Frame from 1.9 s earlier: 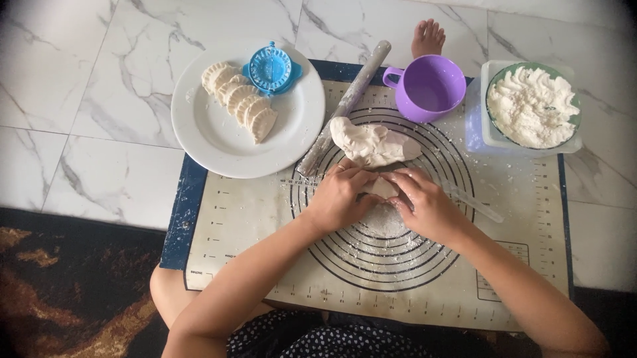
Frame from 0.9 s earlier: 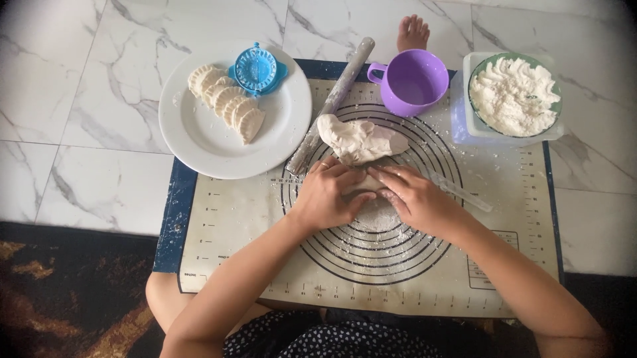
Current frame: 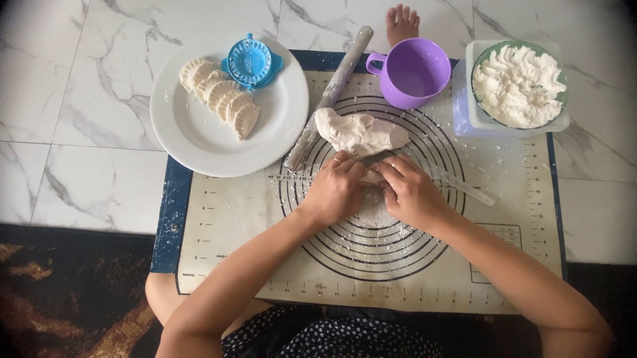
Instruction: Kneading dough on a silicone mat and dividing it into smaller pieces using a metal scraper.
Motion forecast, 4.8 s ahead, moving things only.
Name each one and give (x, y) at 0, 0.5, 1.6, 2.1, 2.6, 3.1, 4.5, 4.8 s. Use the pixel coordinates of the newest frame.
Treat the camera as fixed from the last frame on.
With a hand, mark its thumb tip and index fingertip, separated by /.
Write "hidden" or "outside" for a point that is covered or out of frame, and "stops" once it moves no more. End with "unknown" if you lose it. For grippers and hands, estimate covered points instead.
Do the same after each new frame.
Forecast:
small piece of white dough: (372, 177) (382, 167) (458, 161) (408, 167) (434, 173) hidden (364, 196) (365, 194)
left hand: (368, 185)/(365, 175) (357, 167)/(358, 158) (323, 147)/(317, 123) (326, 148)/(321, 126) (328, 148)/(321, 127) (328, 149)/(323, 127) (367, 216)/(370, 180) (365, 214)/(367, 173)
right hand: (393, 184)/(373, 166) (384, 177)/(380, 161) (473, 123)/(461, 171) (411, 150)/(393, 143) (436, 127)/(427, 166) (461, 123)/(454, 172) (408, 185)/(378, 161) (407, 181)/(379, 161)

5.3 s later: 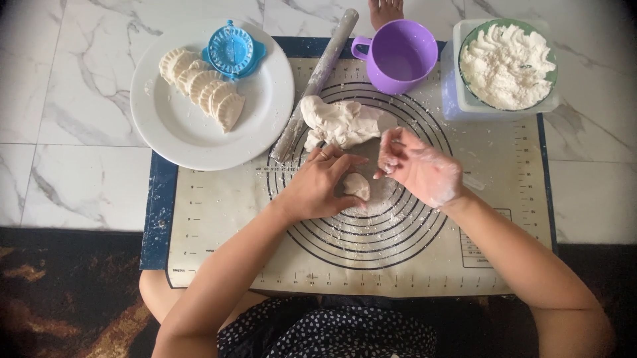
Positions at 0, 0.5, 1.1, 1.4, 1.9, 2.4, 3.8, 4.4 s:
left hand: (366, 211)/(363, 163) (368, 183)/(364, 177) (363, 178)/(361, 176) (366, 180)/(363, 172) (365, 177)/(360, 175) (359, 168)/(357, 163) (356, 198)/(354, 171) (354, 196)/(346, 176)
right hand: (409, 150)/(381, 136) (425, 139)/(393, 134) (420, 141)/(387, 138) (417, 144)/(382, 137) (409, 149)/(379, 137) (416, 147)/(379, 138) (366, 210)/(359, 164) (367, 194)/(358, 175)

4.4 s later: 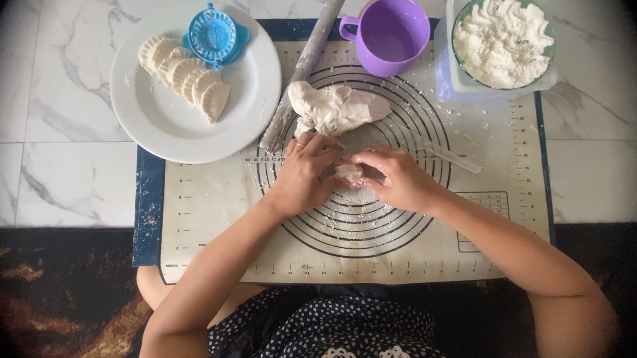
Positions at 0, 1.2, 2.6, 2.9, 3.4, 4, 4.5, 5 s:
small piece of white dough: (348, 173) (348, 159) (348, 162) (353, 161) (352, 159) (346, 157) (353, 164) (352, 168)
left hand: (350, 184)/(341, 164) (352, 169)/(338, 155) (347, 162)/(338, 158) (343, 158)/(340, 150) (341, 160)/(343, 128) (346, 171)/(343, 135) (346, 173)/(342, 150) (352, 178)/(346, 159)
right hand: (363, 182)/(353, 162) (362, 160)/(350, 150) (360, 160)/(351, 149) (367, 163)/(352, 148) (371, 164)/(351, 144) (364, 153)/(345, 139) (376, 166)/(352, 152) (373, 172)/(359, 161)

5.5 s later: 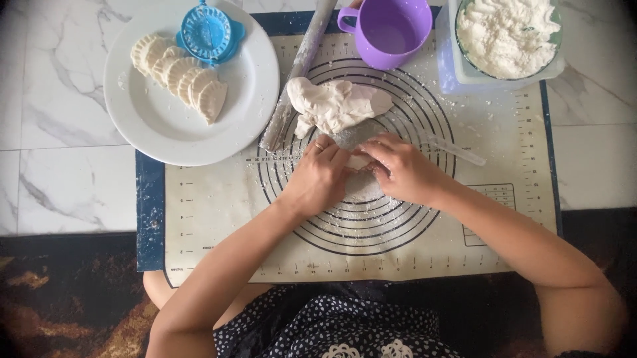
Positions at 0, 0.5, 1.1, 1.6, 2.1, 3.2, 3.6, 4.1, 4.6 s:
small piece of white dough: (358, 161) (356, 158) (356, 170) (353, 167) (361, 167) (364, 168) (352, 161) (355, 161) (363, 175)
left hand: (355, 164)/(347, 160) (351, 162)/(347, 158) (352, 187)/(348, 160) (352, 172)/(346, 167) (351, 165)/(344, 164) (356, 186)/(355, 136) (352, 172)/(349, 131) (350, 171)/(348, 131) (359, 184)/(354, 164)
right hand: (377, 165)/(357, 151) (372, 158)/(357, 147) (377, 178)/(365, 161) (370, 167)/(354, 153) (372, 172)/(361, 158) (376, 172)/(359, 156) (365, 161)/(350, 151) (368, 161)/(354, 149) (386, 174)/(372, 160)

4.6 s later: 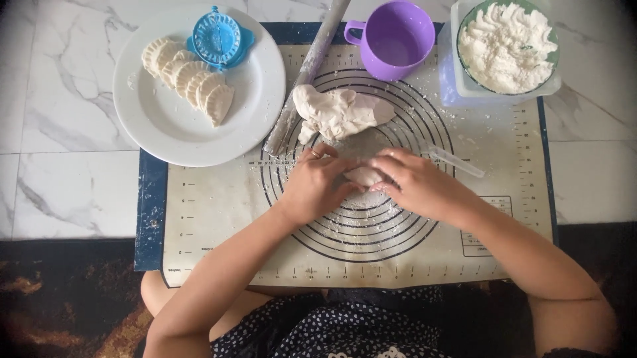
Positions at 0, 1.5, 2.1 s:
small piece of white dough: (363, 177) (361, 166) (356, 154)
left hand: (359, 186)/(355, 166) (356, 179)/(350, 137) (351, 164)/(351, 134)
right hand: (386, 177)/(372, 163) (380, 170)/(357, 154) (375, 164)/(359, 148)

